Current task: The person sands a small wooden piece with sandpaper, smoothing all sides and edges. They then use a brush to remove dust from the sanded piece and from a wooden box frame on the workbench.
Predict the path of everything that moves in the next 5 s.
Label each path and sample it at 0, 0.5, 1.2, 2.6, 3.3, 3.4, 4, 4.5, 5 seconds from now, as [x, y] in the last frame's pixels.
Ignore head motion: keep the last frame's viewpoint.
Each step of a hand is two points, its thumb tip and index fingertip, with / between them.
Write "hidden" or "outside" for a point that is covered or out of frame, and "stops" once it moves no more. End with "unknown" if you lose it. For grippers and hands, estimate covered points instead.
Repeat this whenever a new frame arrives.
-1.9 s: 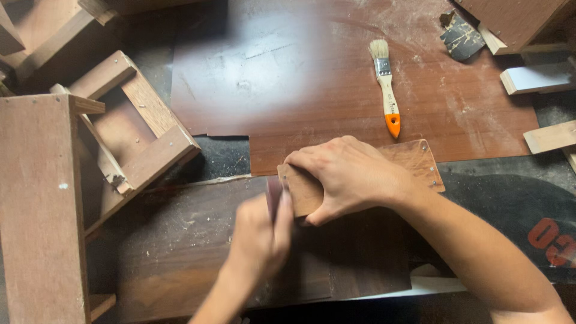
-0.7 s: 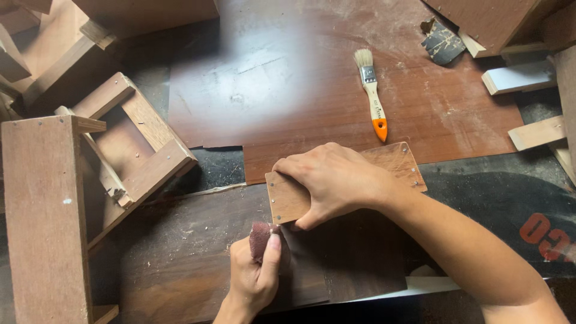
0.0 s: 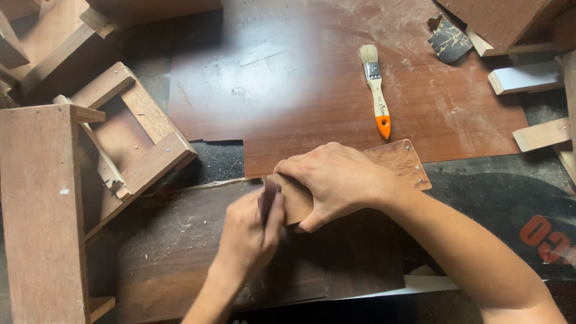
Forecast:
small wooden piece with two short legs: [348, 182] [351, 185] [351, 189] [353, 190] [347, 186] [347, 186] [340, 182] [343, 184] [337, 187]
folded maroon sandpaper: [268, 198] [270, 218] [262, 200] [276, 235] [259, 182] [260, 197] [251, 218] [255, 205] [237, 202]
left hand: [281, 199]/[278, 210] [281, 214]/[283, 221] [273, 199]/[276, 211] [286, 226]/[288, 224] [267, 182]/[271, 194] [273, 193]/[276, 206] [268, 222]/[267, 239] [271, 213]/[274, 219] [256, 198]/[262, 214]
right hand: [306, 228]/[284, 179] [309, 230]/[284, 180] [310, 234]/[282, 185] [313, 237]/[280, 186] [300, 229]/[276, 177] [302, 230]/[277, 178] [288, 243]/[274, 173] [295, 242]/[273, 181] [294, 246]/[265, 183]

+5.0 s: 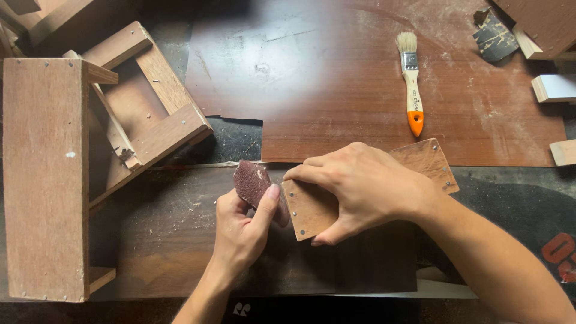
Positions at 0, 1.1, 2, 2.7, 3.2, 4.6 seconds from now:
small wooden piece with two short legs: [370, 188] [367, 182] [363, 158] [340, 220] [341, 230] [343, 226]
folded maroon sandpaper: [257, 189] [279, 215] [266, 189] [266, 160] [291, 177] [289, 153]
left hand: [278, 188]/[281, 205] [307, 233]/[294, 235] [282, 192]/[285, 196] [275, 168]/[273, 151] [298, 192]/[294, 161] [298, 156]/[293, 153]
right hand: [315, 245]/[290, 173] [321, 239]/[291, 162] [321, 155]/[358, 141] [332, 162]/[363, 164] [307, 151]/[293, 152] [316, 152]/[299, 139]

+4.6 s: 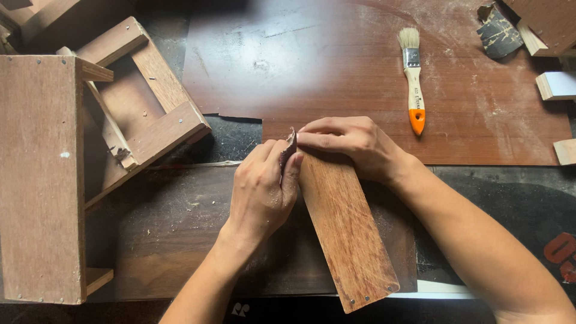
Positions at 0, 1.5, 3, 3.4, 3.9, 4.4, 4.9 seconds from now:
small wooden piece with two short legs: [343, 225] [350, 214] [346, 211] [346, 212] [345, 213] stops
folded maroon sandpaper: [289, 151] [329, 211] [323, 223] [313, 194] [330, 222] [324, 227] [305, 179]
left hand: [298, 155]/[292, 152] [334, 202]/[328, 193] [336, 217]/[329, 217] [325, 192]/[317, 192] [346, 228]/[334, 232] [341, 228]/[328, 235] [316, 173]/[308, 183]
right hand: [316, 151]/[299, 137] [317, 144]/[303, 121] [317, 141]/[302, 122] [313, 144]/[300, 124] [313, 143]/[299, 124] [312, 139]/[300, 120] [311, 145]/[301, 120]

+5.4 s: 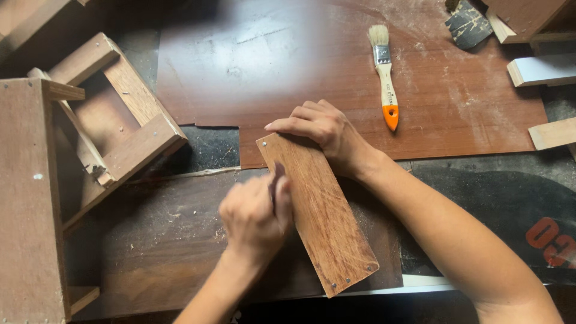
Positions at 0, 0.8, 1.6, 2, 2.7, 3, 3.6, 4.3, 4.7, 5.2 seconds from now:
small wooden piece with two short legs: [318, 209] [318, 207] [316, 208] [319, 209] [318, 199] [316, 212] [315, 210] [314, 196] [317, 198] [326, 202]
folded maroon sandpaper: [276, 184] [239, 131] [281, 212] [275, 192] [288, 219] [278, 206] [279, 203] [279, 205] [280, 203] [294, 216]
left hand: [283, 174]/[279, 178] [247, 131]/[260, 152] [266, 181]/[291, 198] [257, 166]/[283, 185] [267, 188]/[300, 198] [256, 179]/[290, 193] [259, 177]/[292, 190] [260, 182]/[296, 194] [260, 179]/[291, 199] [280, 194]/[311, 212]
right hand: [283, 150]/[272, 126] [283, 146]/[267, 127] [283, 145]/[268, 126] [283, 145]/[269, 126] [283, 133]/[273, 109] [282, 143]/[267, 122] [285, 146]/[268, 128] [284, 130]/[277, 108] [285, 137]/[277, 112] [286, 138]/[280, 111]

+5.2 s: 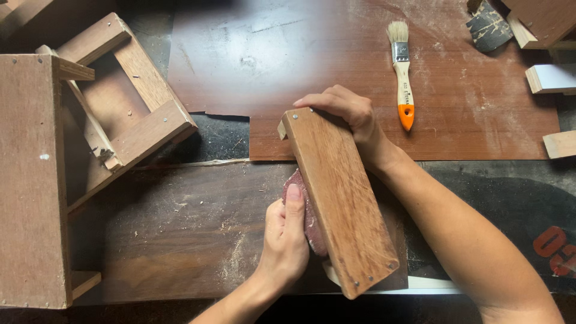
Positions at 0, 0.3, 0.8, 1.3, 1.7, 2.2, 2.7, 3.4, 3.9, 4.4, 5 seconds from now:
small wooden piece with two short legs: [340, 200] [332, 194] [335, 198] [323, 189] [328, 188] [328, 192] [337, 188] [324, 167] [318, 171] [314, 179] [303, 182]
folded maroon sandpaper: [307, 212] [291, 181] [297, 192] [286, 177] [290, 188] [297, 204] [304, 223] [281, 198] [281, 189] hidden hidden
left hand: [294, 189]/[323, 210] [288, 187]/[328, 190] [298, 199]/[334, 219] [280, 183]/[317, 194] [285, 198]/[315, 199] [284, 195]/[308, 228] [299, 221]/[337, 230] [303, 203]/[309, 192] [310, 203]/[313, 184] [287, 191]/[313, 199] [267, 180]/[301, 183]
right hand: [303, 132]/[300, 104] [303, 128]/[300, 99] [300, 129]/[293, 102] [301, 125]/[299, 98] [305, 121]/[301, 90] [305, 122]/[304, 92] [309, 114]/[306, 80] [319, 97]/[323, 65] [313, 104]/[314, 74] [311, 109]/[308, 82] [306, 114]/[302, 87]

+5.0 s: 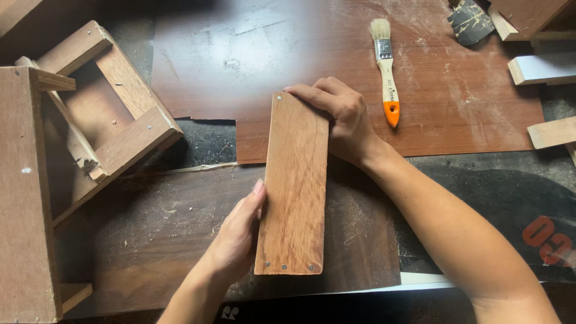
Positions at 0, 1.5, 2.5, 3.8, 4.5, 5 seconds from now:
small wooden piece with two short legs: [293, 183] [277, 120] [250, 147] [265, 150] [262, 165] [261, 173]
folded maroon sandpaper: hidden [302, 109] [291, 125] [284, 125] [254, 223] [253, 216]
left hand: [258, 182]/[292, 183] [279, 123]/[286, 113] [217, 120]/[268, 102] [235, 125]/[279, 129] [252, 138]/[269, 86] [245, 145]/[269, 95]
right hand: [295, 115]/[290, 89] [304, 128]/[290, 132] [313, 141]/[320, 153] [293, 132]/[305, 118] [260, 221]/[283, 205] [258, 205]/[279, 206]

